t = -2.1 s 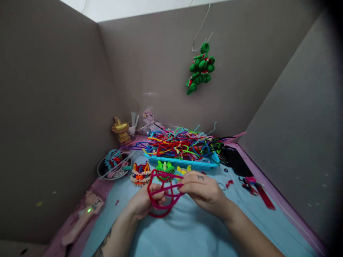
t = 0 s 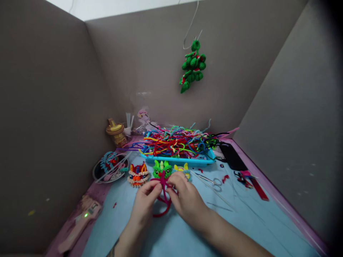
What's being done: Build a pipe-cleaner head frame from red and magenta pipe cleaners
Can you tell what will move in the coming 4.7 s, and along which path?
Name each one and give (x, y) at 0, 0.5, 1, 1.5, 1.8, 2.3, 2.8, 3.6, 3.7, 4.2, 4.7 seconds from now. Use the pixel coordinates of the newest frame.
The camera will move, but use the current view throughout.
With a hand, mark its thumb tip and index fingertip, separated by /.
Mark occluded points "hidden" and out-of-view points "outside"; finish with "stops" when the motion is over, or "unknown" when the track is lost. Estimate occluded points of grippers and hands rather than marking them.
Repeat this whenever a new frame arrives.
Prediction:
magenta pipe-cleaner frame: (162, 187) (165, 173) (176, 141) (177, 140) (174, 140) (178, 143) (176, 146) stops
left hand: (161, 184)/(163, 186) (162, 184)/(164, 184) (174, 151)/(173, 159) (176, 150)/(175, 155) (173, 146)/(172, 152) (176, 151)/(178, 151) (168, 148)/(171, 145) (169, 149)/(171, 141) (172, 150)/(173, 142) (169, 146)/(168, 144) (171, 150)/(166, 146)
right hand: (170, 188)/(163, 183) (169, 185)/(164, 187) (181, 153)/(177, 157) (182, 149)/(178, 152) (181, 150)/(177, 148) (181, 146)/(181, 151) (180, 150)/(183, 156) (179, 148)/(178, 153) (178, 148)/(176, 152) (181, 152)/(179, 153) (186, 148)/(182, 146)

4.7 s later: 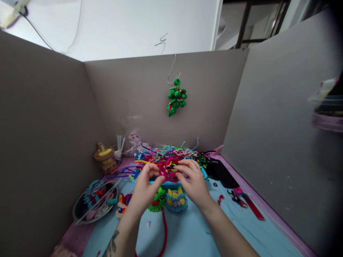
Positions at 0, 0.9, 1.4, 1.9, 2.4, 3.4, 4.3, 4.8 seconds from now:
magenta pipe-cleaner frame: (168, 171) (176, 167) (177, 172) (172, 171) (174, 171) (169, 172) (168, 175) (171, 171)
left hand: (164, 176)/(159, 171) (167, 176)/(161, 169) (167, 179)/(159, 171) (168, 178)/(167, 161) (156, 169)/(157, 163) (168, 178)/(170, 180) (168, 176)/(169, 181) (169, 179)/(171, 178)
right hand: (178, 172)/(174, 169) (191, 160)/(188, 160) (190, 163)/(190, 164) (174, 175)/(172, 173) (187, 166)/(186, 167) (175, 179)/(173, 182) (175, 179)/(171, 182) (174, 177)/(172, 178)

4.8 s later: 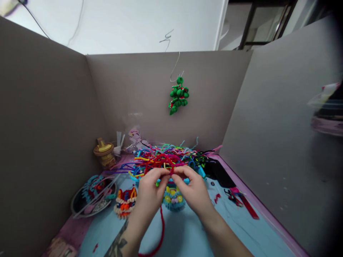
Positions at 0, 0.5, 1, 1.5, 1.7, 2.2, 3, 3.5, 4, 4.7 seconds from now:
magenta pipe-cleaner frame: (171, 168) (170, 161) (169, 192) (168, 178) (168, 178) (167, 179) (168, 178) (168, 185) (167, 183) (166, 187)
left hand: (168, 176)/(171, 175) (167, 177)/(171, 174) (166, 176)/(168, 173) (165, 176)/(170, 168) (164, 175)/(169, 165) (164, 175)/(168, 166) (165, 173)/(171, 167) (166, 176)/(171, 175) (165, 177)/(168, 168) (168, 176)/(167, 167)
right hand: (174, 174)/(172, 175) (171, 175)/(172, 177) (176, 175)/(172, 177) (173, 177)/(169, 175) (172, 178)/(168, 175) (173, 179)/(167, 182) (170, 178)/(172, 184) (169, 180)/(171, 186) (171, 177)/(170, 179) (171, 178)/(170, 175)

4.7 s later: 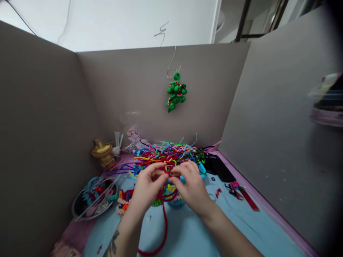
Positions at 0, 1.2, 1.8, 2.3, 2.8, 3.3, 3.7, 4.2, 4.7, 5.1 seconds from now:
magenta pipe-cleaner frame: (167, 186) (169, 189) (171, 169) (170, 176) (170, 188) (169, 181) (170, 182) (170, 172) (174, 171) (169, 173)
left hand: (169, 175)/(167, 166) (169, 174)/(168, 170) (168, 170)/(165, 166) (169, 170)/(165, 167) (168, 171)/(165, 167) (168, 173)/(169, 169) (169, 174)/(170, 171) (154, 163)/(155, 158) (163, 168)/(162, 162) (159, 167)/(158, 164)
right hand: (171, 176)/(171, 174) (175, 177)/(171, 177) (174, 173)/(173, 170) (176, 174)/(171, 172) (176, 175)/(169, 171) (177, 171)/(174, 171) (177, 173)/(172, 173) (180, 166)/(182, 168) (177, 169)/(177, 169) (174, 169)/(176, 162)

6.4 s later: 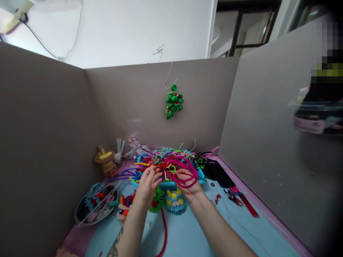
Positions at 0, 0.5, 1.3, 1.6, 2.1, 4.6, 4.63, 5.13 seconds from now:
magenta pipe-cleaner frame: (180, 172) (165, 168) (167, 178) (165, 174) (161, 173) hidden hidden (112, 166)
left hand: (154, 168)/(156, 167) (161, 175)/(163, 173) (161, 169)/(165, 171) (152, 168)/(156, 166) (146, 168)/(150, 167) unknown
right hand: (176, 174)/(180, 173) (174, 174)/(175, 166) (173, 175)/(168, 177) (176, 172)/(176, 165) (172, 175)/(176, 181) (177, 168)/(173, 172) (180, 170)/(176, 175) (163, 159)/(158, 157)

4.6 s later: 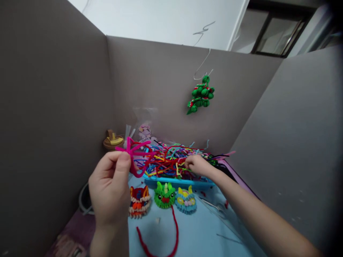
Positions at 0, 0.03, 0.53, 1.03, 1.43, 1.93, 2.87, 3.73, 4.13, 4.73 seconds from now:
magenta pipe-cleaner frame: hidden hidden (145, 154) (138, 154) (142, 155) (141, 155) (141, 157) (174, 164) (175, 162) (181, 162)
single magenta pipe cleaner: hidden hidden hidden hidden hidden hidden (199, 149) (233, 149) (255, 148) (204, 161)
pile of colorful pipe cleaners: (175, 160) (175, 160) (173, 153) (173, 154) (172, 157) (176, 159) stops
right hand: (191, 165)/(186, 169) (193, 168)/(189, 172) (174, 153)/(168, 150) (181, 152)/(174, 148) (183, 153)/(181, 153) (186, 174)/(178, 176) (212, 138)/(211, 137) unknown

